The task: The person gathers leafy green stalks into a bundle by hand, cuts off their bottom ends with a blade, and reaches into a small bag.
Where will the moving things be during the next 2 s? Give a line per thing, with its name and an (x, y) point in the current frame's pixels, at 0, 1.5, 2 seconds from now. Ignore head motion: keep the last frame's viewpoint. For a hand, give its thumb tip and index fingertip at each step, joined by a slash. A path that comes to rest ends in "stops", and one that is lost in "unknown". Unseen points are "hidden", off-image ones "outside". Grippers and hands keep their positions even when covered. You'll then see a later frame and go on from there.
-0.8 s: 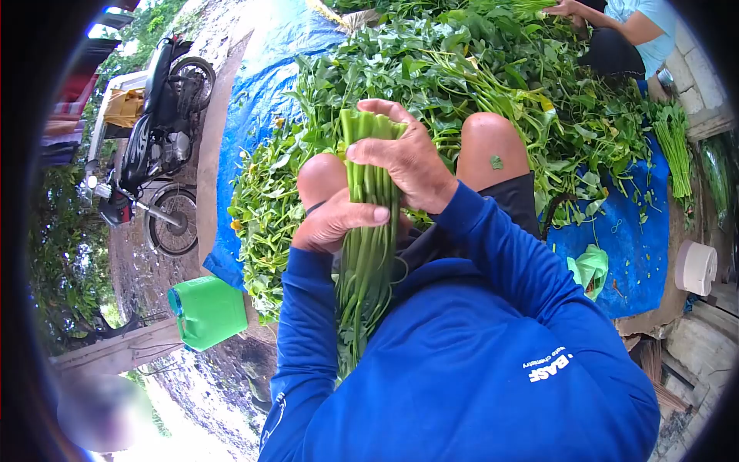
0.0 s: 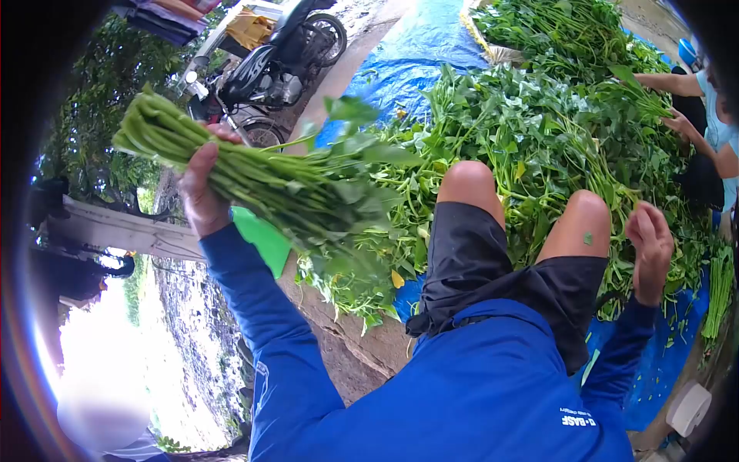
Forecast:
bundle of leafy green stalks: (263, 180) (581, 273) (577, 275)
left hand: (215, 147)/(215, 124) (572, 293)/(571, 287) (569, 297)/(570, 290)
right hand: (639, 214)/(635, 203) (618, 383)/(615, 382) (628, 386)/(629, 385)

